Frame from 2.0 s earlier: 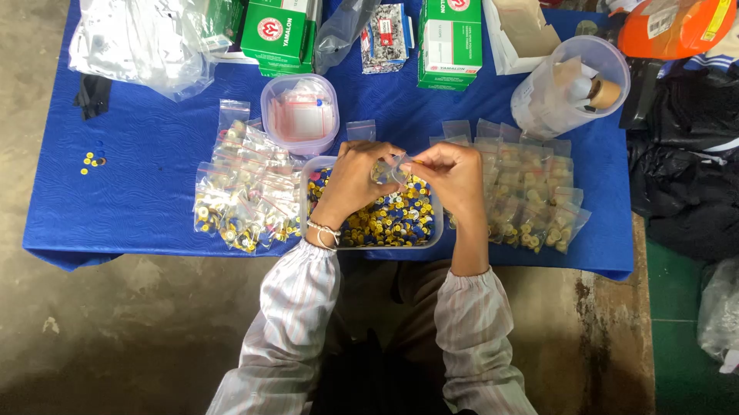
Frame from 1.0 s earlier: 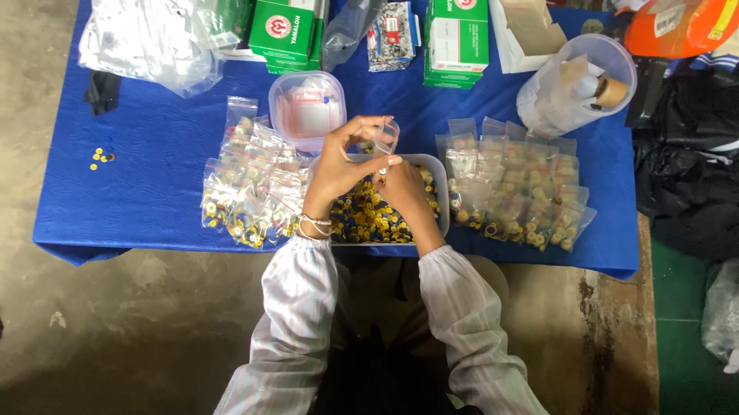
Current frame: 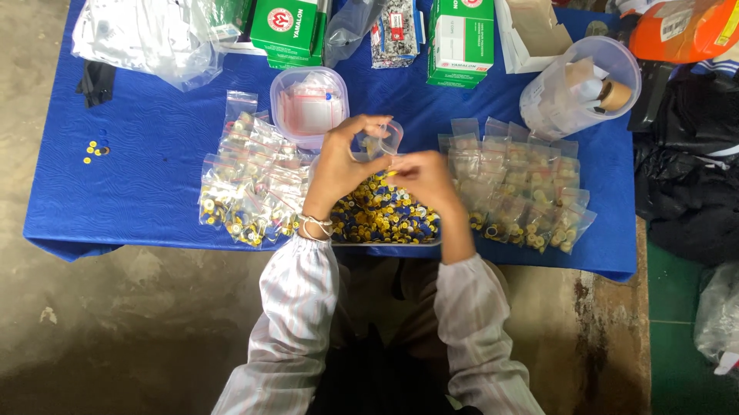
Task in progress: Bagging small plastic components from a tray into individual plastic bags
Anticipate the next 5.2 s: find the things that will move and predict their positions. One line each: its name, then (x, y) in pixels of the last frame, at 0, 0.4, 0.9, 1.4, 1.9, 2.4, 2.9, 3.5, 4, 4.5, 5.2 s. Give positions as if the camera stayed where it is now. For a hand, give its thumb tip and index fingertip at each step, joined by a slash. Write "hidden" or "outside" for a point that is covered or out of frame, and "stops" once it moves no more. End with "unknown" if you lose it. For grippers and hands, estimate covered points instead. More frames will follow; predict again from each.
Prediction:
small clear zip bag: (383, 142) (398, 163) (399, 164) (400, 163) (400, 164) (400, 165) (401, 163) (401, 163) (402, 164) (395, 143) (396, 145)
small yellow plastic disc: (391, 173) (439, 149) (429, 151) (424, 156) (431, 149) (428, 149) (436, 146) (433, 148) hidden hidden hidden
left hand: (393, 159)/(393, 121) (406, 178)/(406, 153) (409, 183)/(414, 146) (411, 182)/(415, 146) (410, 181)/(415, 145) (411, 183)/(416, 147) (412, 183)/(415, 145) (411, 182)/(416, 144) (411, 180)/(416, 148) (411, 162)/(410, 127) (411, 165)/(410, 125)
right hand: (386, 178)/(388, 167) (429, 155)/(434, 141) (420, 157)/(426, 143) (424, 159)/(427, 149) (419, 149)/(422, 145) (415, 149)/(422, 142) (420, 148)/(419, 149) (417, 151)/(420, 152) (414, 147)/(418, 143) (433, 124)/(425, 134) (368, 174)/(371, 168)

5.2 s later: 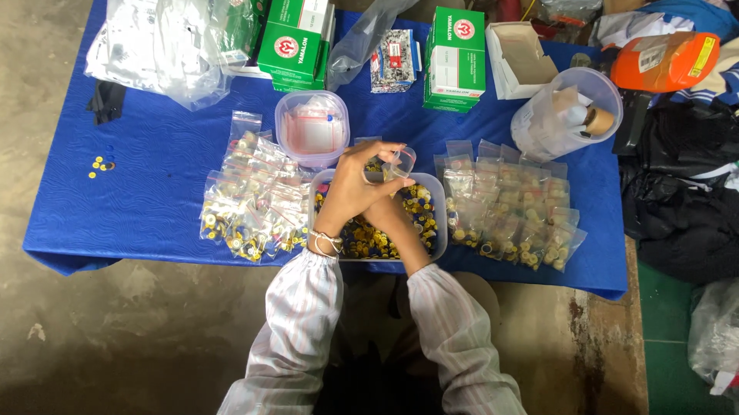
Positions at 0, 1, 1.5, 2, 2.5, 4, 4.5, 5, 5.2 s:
left hand: (408, 183)/(407, 145) (408, 182)/(406, 146) (408, 191)/(405, 156) (407, 188)/(405, 152) (404, 187)/(407, 153) (400, 188)/(400, 162) stops
right hand: (366, 192)/(369, 186) (331, 232)/(346, 223) (332, 231)/(345, 224) (364, 227)/(363, 220) (383, 235)/(379, 226) (406, 175)/(401, 163) (417, 177)/(412, 165) (417, 169)/(412, 158) (413, 169)/(409, 155)

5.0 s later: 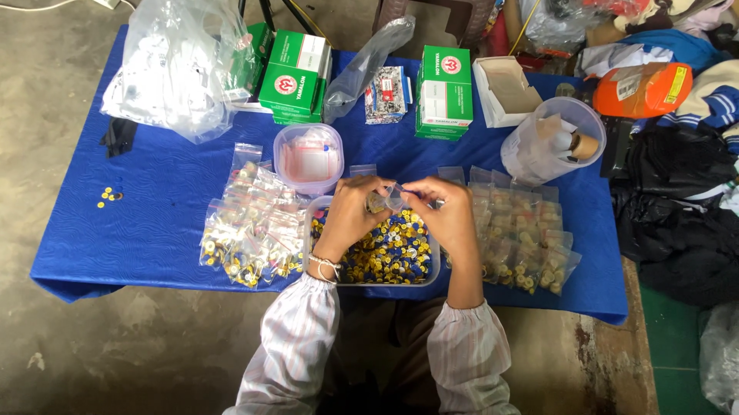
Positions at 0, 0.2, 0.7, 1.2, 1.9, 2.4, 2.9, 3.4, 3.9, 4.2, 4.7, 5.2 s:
small clear zip bag: (387, 201) (387, 200) (387, 201) (388, 201) (371, 188) (369, 187) (367, 191) (375, 197) stops
left hand: (390, 213)/(394, 189) (391, 214)/(393, 192) (392, 215)/(398, 186) (391, 214)/(393, 191) (379, 201)/(373, 190) (379, 202)/(370, 188) (372, 200)/(370, 180) (376, 211)/(379, 181) (377, 211)/(381, 181) (378, 211)/(381, 180) (379, 213)/(378, 194) (382, 206)/(380, 187)
right hand: (405, 195)/(399, 185) (402, 195)/(397, 182) (397, 194)/(401, 184) (397, 189)/(397, 185) (378, 233)/(379, 232) (365, 241)/(365, 237) (393, 212)/(391, 206) (394, 195)/(389, 187) (388, 201)/(388, 184) (389, 200)/(387, 184) (387, 208)/(387, 185) (416, 225)/(410, 223)

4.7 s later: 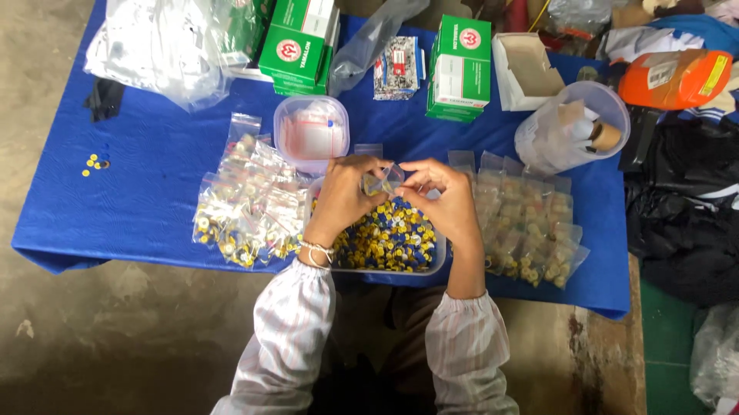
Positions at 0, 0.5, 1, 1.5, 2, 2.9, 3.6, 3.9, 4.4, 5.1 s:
left hand: (386, 197)/(386, 175) (390, 189)/(389, 168) (385, 190)/(389, 158) (384, 190)/(388, 160) (387, 196)/(393, 167) (384, 189)/(387, 155) (385, 190)/(384, 169) (386, 193)/(385, 169) (379, 199)/(387, 168) (394, 207)/(397, 181)
right hand: (396, 192)/(398, 167) (422, 210)/(416, 208) (415, 242)/(414, 236) (420, 191)/(412, 186) (398, 175)/(403, 172) (411, 223)/(405, 221) (378, 227)/(384, 224) (372, 234)/(371, 227) (409, 179)/(408, 173) (410, 177)/(406, 179)

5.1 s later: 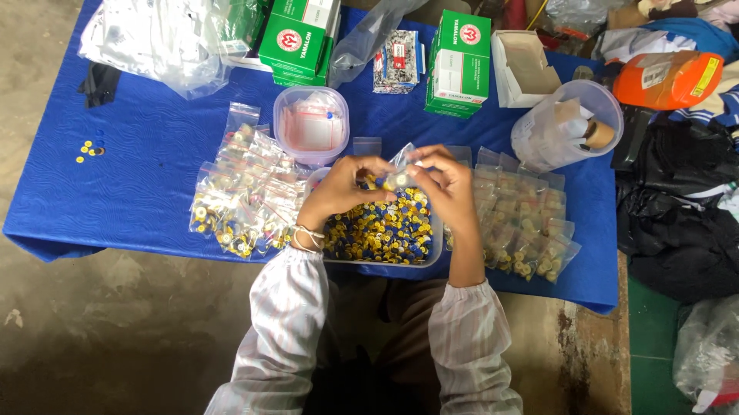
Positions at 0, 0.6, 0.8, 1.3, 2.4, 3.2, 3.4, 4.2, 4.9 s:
small clear zip bag: (398, 171) (406, 170) (414, 171) (415, 178) (401, 172) (377, 162) (375, 161) (375, 175) (387, 181)
left hand: (395, 199)/(398, 173) (414, 181)/(416, 181) (392, 168)/(405, 163) (397, 181)/(407, 172) (409, 187)/(409, 143) (379, 173)/(379, 144) (380, 171)/(377, 144) (375, 187)/(380, 162) (384, 197)/(393, 167)
right hand: (411, 170)/(407, 171) (419, 167)/(414, 168) (439, 165)/(432, 165) (438, 183)/(430, 172) (426, 174)/(406, 168) (371, 224)/(370, 221) (366, 222)/(368, 217) (404, 190)/(404, 179) (407, 180)/(407, 169)

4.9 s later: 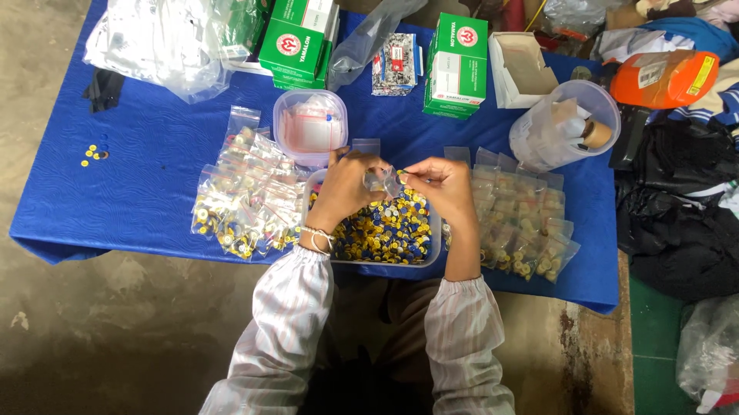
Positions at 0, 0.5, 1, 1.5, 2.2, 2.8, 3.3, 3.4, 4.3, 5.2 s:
small clear zip bag: (385, 181) (383, 181) (384, 171) (405, 171) (406, 172) (402, 176) (401, 169) (403, 168) (388, 156) (372, 153)
left hand: (382, 197)/(390, 167) (383, 197)/(390, 166) (398, 183)/(393, 157) (411, 196)/(412, 183) (412, 197)/(414, 180) (397, 170)/(404, 169) (399, 162)/(405, 165) (394, 162)/(401, 162) (318, 126)/(309, 105) (296, 127)/(293, 109)
right hand: (405, 180)/(405, 169) (401, 182)/(399, 171) (399, 182)/(396, 175) (422, 167)/(423, 162) (425, 162)/(429, 152) (409, 175)/(407, 171) (415, 161)/(411, 166) (411, 161)/(407, 164) (387, 161)/(391, 158) (375, 157)/(377, 150)

